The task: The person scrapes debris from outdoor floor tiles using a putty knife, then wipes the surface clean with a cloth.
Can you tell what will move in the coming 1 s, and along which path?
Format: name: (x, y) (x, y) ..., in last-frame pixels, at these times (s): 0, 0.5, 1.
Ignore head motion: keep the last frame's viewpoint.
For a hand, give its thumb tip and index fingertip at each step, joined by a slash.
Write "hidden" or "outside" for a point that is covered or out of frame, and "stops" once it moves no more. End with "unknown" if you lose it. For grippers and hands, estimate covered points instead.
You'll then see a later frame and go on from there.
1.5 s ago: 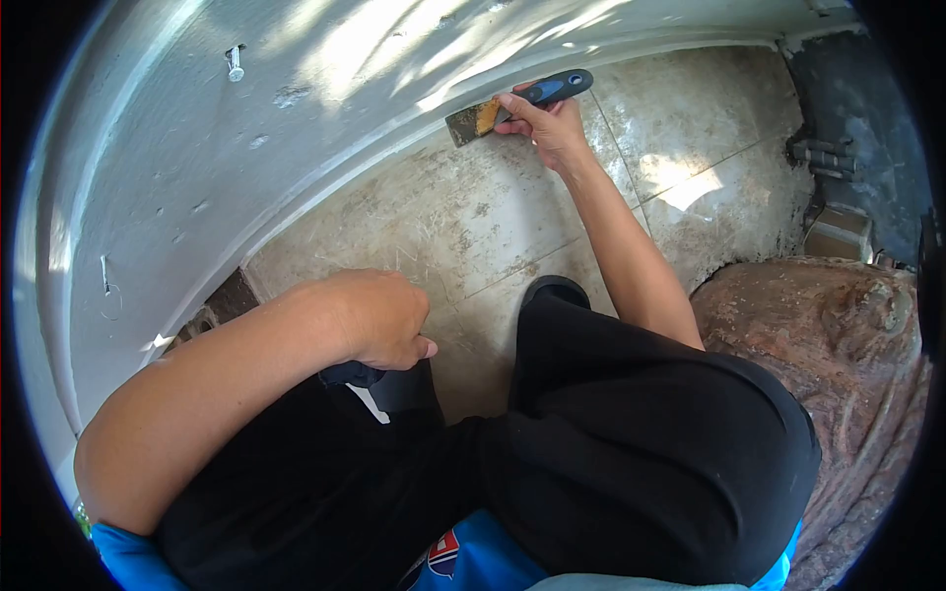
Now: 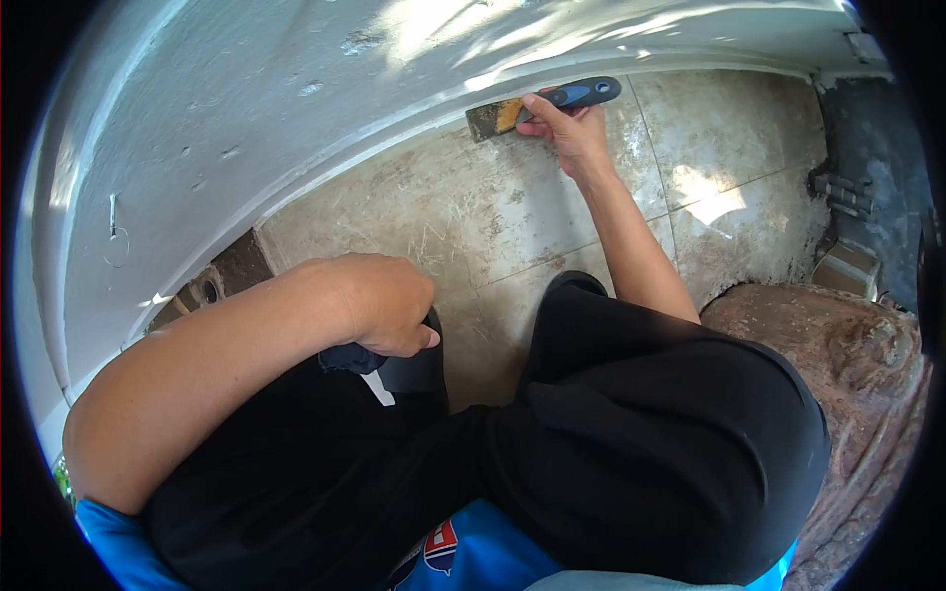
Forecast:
putty knife with blue and black handle: (541, 103) (543, 104) (501, 113)
right hand: (525, 97)/(534, 93) (527, 94)/(533, 94) (488, 105)/(494, 103)

